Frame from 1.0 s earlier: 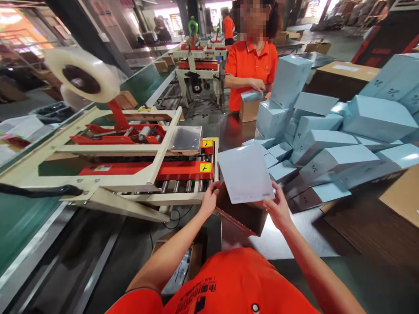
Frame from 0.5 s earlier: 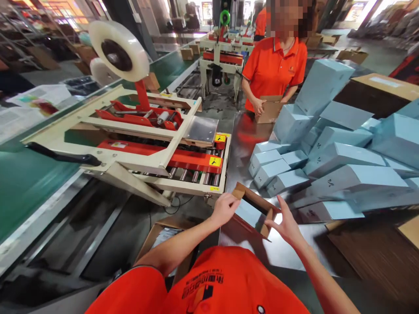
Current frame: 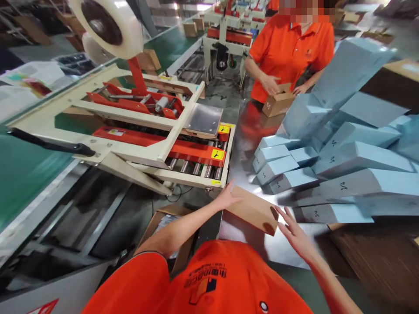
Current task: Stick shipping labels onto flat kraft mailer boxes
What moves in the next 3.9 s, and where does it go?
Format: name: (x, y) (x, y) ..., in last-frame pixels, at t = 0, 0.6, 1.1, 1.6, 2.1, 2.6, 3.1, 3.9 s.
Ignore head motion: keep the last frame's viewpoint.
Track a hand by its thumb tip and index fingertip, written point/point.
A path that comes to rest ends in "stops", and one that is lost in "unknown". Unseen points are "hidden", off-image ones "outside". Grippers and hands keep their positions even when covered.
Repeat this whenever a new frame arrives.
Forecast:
kraft mailer box: (253, 210) (237, 144) (169, 53) stops
kraft mailer box: outside outside outside outside (412, 310) (287, 232) (273, 231) (232, 211)
left hand: (245, 200)/(235, 181) (220, 190)/(219, 186) (259, 224)/(263, 223) unknown
right hand: (273, 224)/(271, 209) (242, 159)/(251, 150) (268, 194)/(266, 181) outside (410, 263)/outside (280, 231)/(305, 215) (305, 232)/(288, 231) (283, 194)/(276, 176)

